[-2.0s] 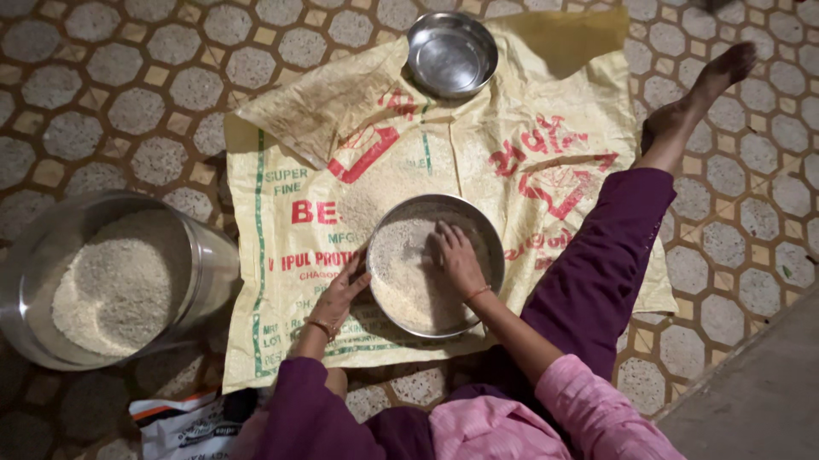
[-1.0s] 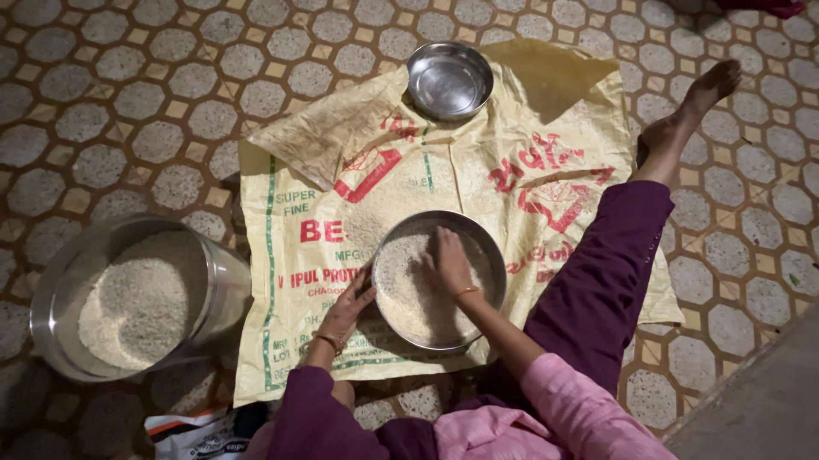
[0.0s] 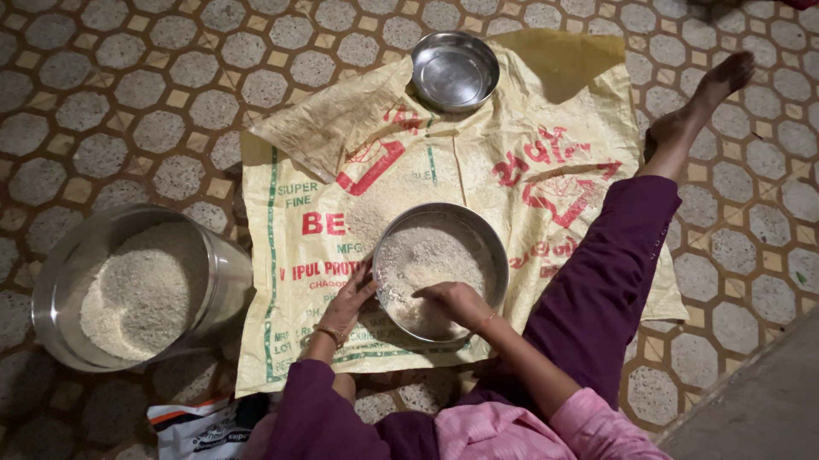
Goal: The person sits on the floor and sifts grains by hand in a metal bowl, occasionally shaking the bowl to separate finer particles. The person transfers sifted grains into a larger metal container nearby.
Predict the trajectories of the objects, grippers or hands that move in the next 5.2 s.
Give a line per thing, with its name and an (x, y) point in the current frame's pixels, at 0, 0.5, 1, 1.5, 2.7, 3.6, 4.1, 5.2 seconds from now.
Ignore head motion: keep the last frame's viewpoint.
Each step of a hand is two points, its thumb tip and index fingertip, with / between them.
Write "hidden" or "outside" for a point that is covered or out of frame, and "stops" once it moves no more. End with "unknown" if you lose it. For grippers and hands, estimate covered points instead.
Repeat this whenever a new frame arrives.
left hand: (376, 284)/(366, 266) (377, 284)/(368, 265) (375, 285)/(371, 263) (375, 286)/(369, 266) (376, 284)/(372, 263) (375, 285)/(370, 265) (369, 280)/(365, 266) (390, 295)/(371, 253)
right hand: (431, 298)/(416, 293) (407, 306)/(396, 298) (450, 285)/(442, 276) (454, 263)/(450, 251) (436, 300)/(424, 283) (470, 265)/(464, 240) (462, 269)/(450, 260) (446, 251)/(459, 225)

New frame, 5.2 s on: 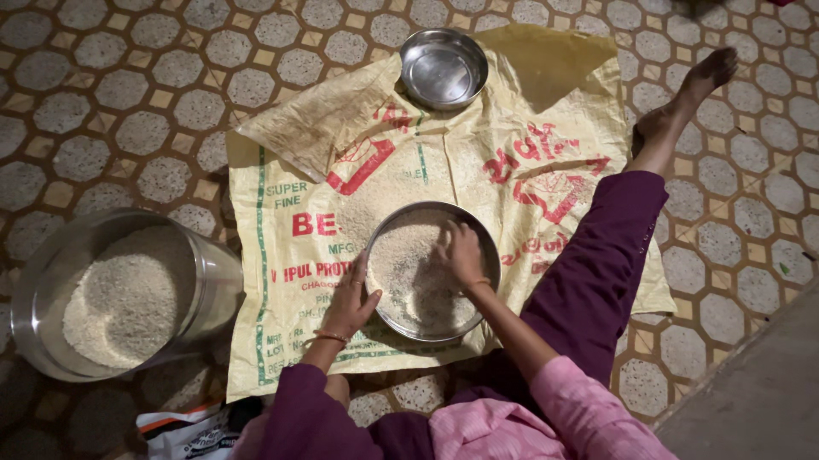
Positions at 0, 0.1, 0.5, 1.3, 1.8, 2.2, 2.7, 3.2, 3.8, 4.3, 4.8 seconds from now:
round metal sieve with grains: (433, 271) (433, 271) (433, 271) (438, 257) (458, 191) (451, 200) (461, 186) (439, 240) (436, 248) stops
left hand: (382, 292)/(361, 250) (382, 291)/(360, 249) (376, 281)/(360, 246) (346, 239)/(366, 229) (333, 231)/(333, 208) (352, 240)/(352, 211) (357, 243)/(353, 212) (356, 245)/(366, 227) (351, 255)/(372, 254) (336, 260)/(368, 256) (334, 261)/(368, 259)
right hand: (437, 246)/(450, 220) (418, 244)/(434, 216) (400, 293)/(393, 282) (499, 231)/(501, 236) (523, 212)/(512, 210) (522, 207)/(512, 206) (524, 209)/(515, 207) (503, 224)/(497, 225) (491, 232)/(495, 230) (463, 254)/(457, 245) (450, 250)/(444, 245)

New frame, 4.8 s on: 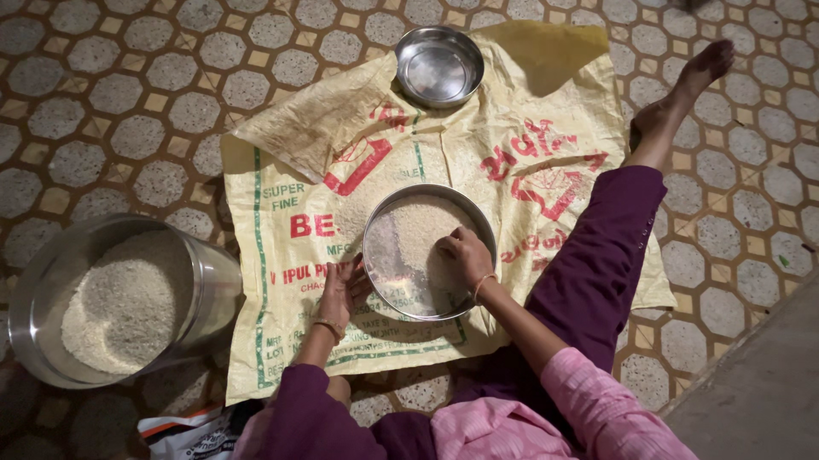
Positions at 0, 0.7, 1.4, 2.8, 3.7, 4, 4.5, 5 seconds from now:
left hand: (329, 262)/(364, 260) (329, 262)/(363, 258) (330, 262)/(363, 257) (334, 264)/(344, 261) (335, 262)/(343, 258) (334, 262)/(348, 259) stops
right hand: (445, 250)/(439, 246) (538, 204)/(543, 200) (446, 236)/(457, 217) (418, 287)/(410, 280) (426, 289)/(399, 263) (416, 288)/(396, 271) (422, 261)/(410, 242) (401, 225)/(418, 196)

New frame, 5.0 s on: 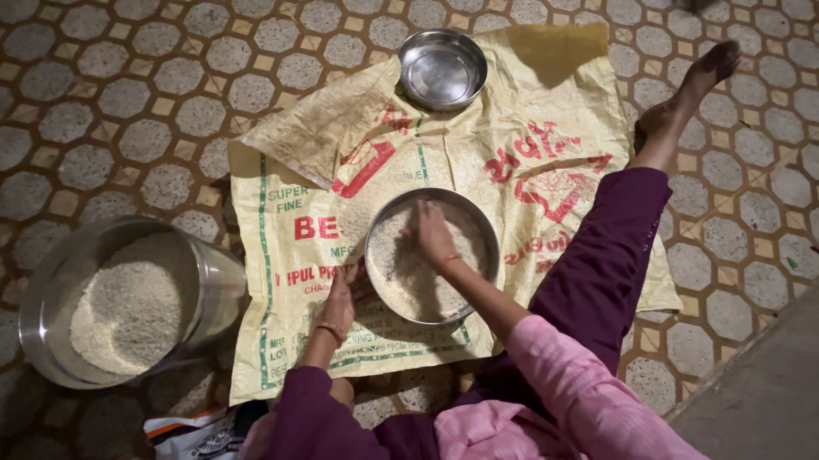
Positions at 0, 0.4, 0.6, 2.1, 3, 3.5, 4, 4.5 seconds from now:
right hand: (404, 230)/(421, 201) (396, 288)/(383, 283) (419, 270)/(406, 265) (449, 235)/(438, 218) (423, 292)/(421, 282) (414, 276)/(409, 254) (412, 231)/(431, 209) (382, 286)/(372, 275)

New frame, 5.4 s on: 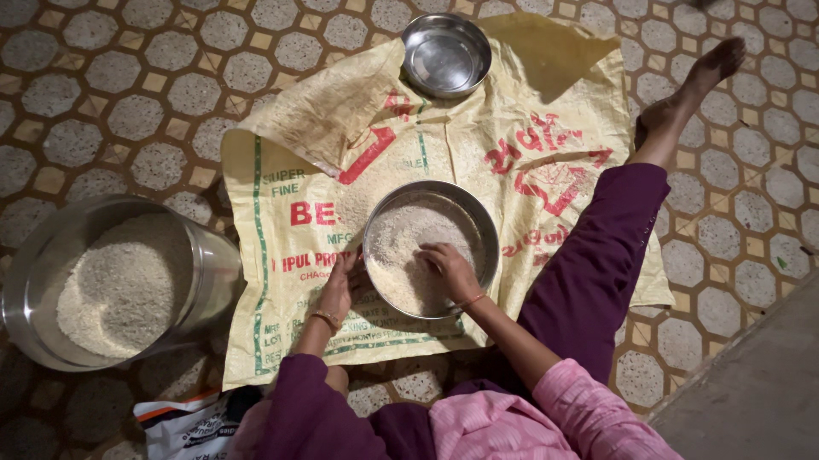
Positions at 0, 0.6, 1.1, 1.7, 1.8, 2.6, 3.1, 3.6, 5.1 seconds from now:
right hand: (429, 262)/(418, 253) (400, 285)/(385, 275) (403, 303)/(391, 297) (452, 253)/(449, 239) (440, 267)/(438, 261) (429, 293)/(419, 292) (418, 289)/(405, 282) (413, 222)/(407, 213) (424, 295)/(407, 290)

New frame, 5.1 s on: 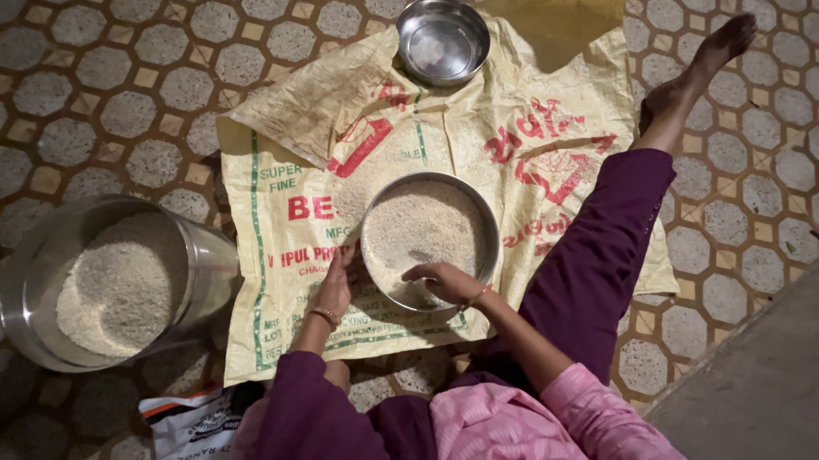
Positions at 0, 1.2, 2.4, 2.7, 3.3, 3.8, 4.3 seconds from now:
right hand: (425, 286)/(408, 282) (398, 216)/(400, 198) (421, 259)/(407, 255) (441, 243)/(432, 226) (419, 244)/(406, 228) (446, 220)/(473, 202) (383, 213)/(391, 196)

